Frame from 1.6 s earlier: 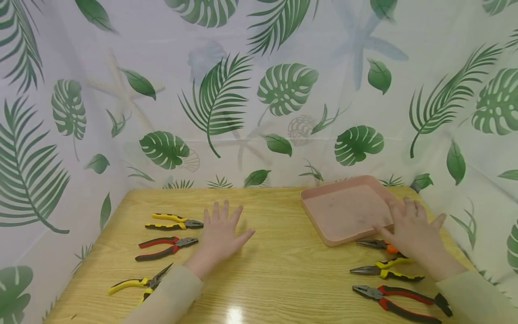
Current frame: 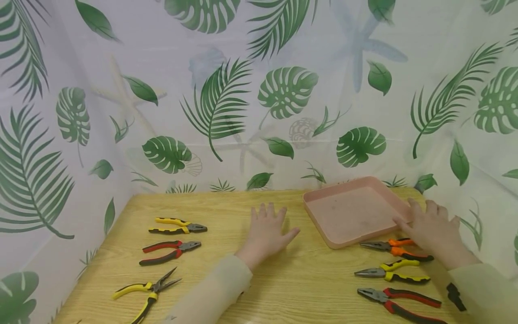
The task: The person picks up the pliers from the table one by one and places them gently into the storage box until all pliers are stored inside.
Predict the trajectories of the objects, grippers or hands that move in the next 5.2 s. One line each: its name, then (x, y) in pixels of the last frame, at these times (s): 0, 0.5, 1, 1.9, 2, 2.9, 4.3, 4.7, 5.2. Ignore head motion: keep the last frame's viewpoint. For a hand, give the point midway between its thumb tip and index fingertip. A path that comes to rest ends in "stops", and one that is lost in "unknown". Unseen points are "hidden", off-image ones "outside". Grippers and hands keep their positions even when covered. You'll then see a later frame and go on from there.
pink plastic tray: (356, 212) (356, 212) (356, 212) (357, 212) (357, 211) (351, 211) (328, 213) (323, 214) (315, 216)
left hand: (297, 213) (306, 213) (315, 213) unknown
right hand: (398, 203) (403, 203) (405, 204) (401, 206) (400, 206) (394, 207) (369, 209) (364, 211) (356, 214)

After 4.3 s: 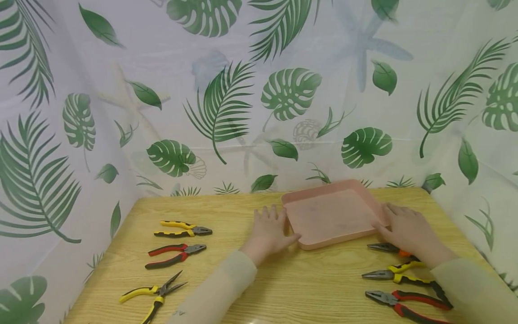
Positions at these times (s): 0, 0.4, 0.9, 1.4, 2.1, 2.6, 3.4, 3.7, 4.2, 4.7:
pink plastic tray: (333, 214) (328, 216) (320, 217) (315, 220) (304, 225) (297, 227) (287, 231) (284, 234) (279, 237) (278, 239)
left hand: (298, 216) (292, 217) (284, 218) (278, 221) (265, 224) (258, 225) (248, 227) (244, 228) (239, 231) (238, 232)
right hand: (375, 210) (370, 212) (362, 215) (356, 218) (348, 223) (342, 228) (335, 233) (332, 235) (330, 240) (330, 243)

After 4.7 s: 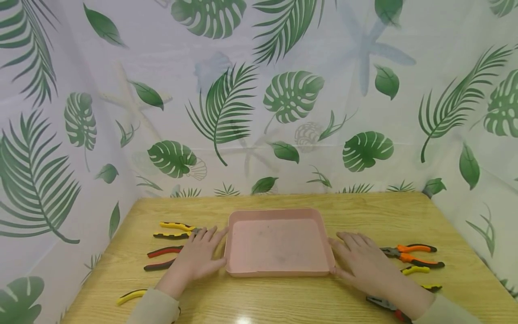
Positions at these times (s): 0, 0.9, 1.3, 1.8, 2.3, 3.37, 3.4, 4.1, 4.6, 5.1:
right hand: (330, 247) (332, 248) (332, 248) (332, 248) (332, 247) (348, 242) (348, 241) (360, 237) (367, 235) (375, 234)

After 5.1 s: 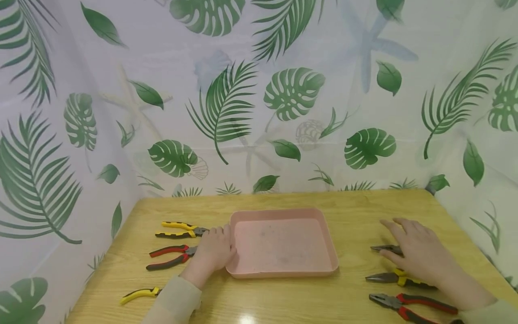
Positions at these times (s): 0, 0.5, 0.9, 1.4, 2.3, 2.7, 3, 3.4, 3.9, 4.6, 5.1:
orange-handled needle-nose pliers: (393, 249) (393, 249) (393, 249) (393, 249) (393, 249) (404, 248) (406, 249) (406, 250) (406, 250) (409, 240) (405, 236)
right hand: (378, 231) (384, 232) (390, 233) (394, 235) (401, 239) (400, 242) (400, 243) (400, 244) (399, 244) (401, 235) (396, 230)

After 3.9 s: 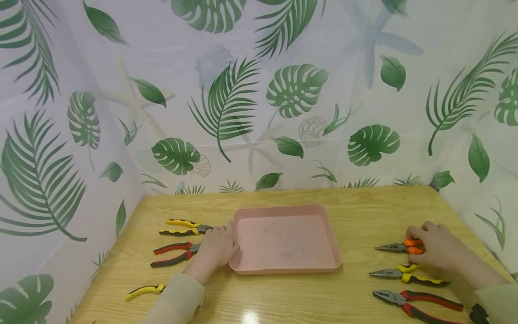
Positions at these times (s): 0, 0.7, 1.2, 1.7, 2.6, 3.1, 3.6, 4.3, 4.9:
orange-handled needle-nose pliers: (410, 247) (414, 237) (410, 233) (406, 230) (393, 226) (384, 226) (376, 226) (366, 227) (352, 227)
right hand: (403, 241) (405, 232) (400, 228) (396, 225) (383, 220) (376, 220) (369, 220) (361, 220) (350, 220)

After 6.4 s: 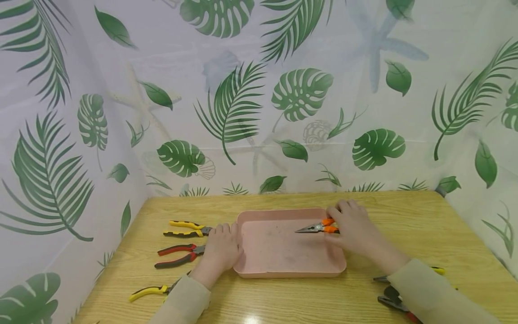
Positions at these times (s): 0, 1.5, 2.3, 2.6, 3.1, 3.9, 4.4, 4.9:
orange-handled needle-nose pliers: (329, 227) (305, 224) (300, 226) (297, 228) stops
right hand: (328, 222) (306, 220) (304, 221) (302, 222) (299, 223) (298, 222) (298, 222) (303, 222)

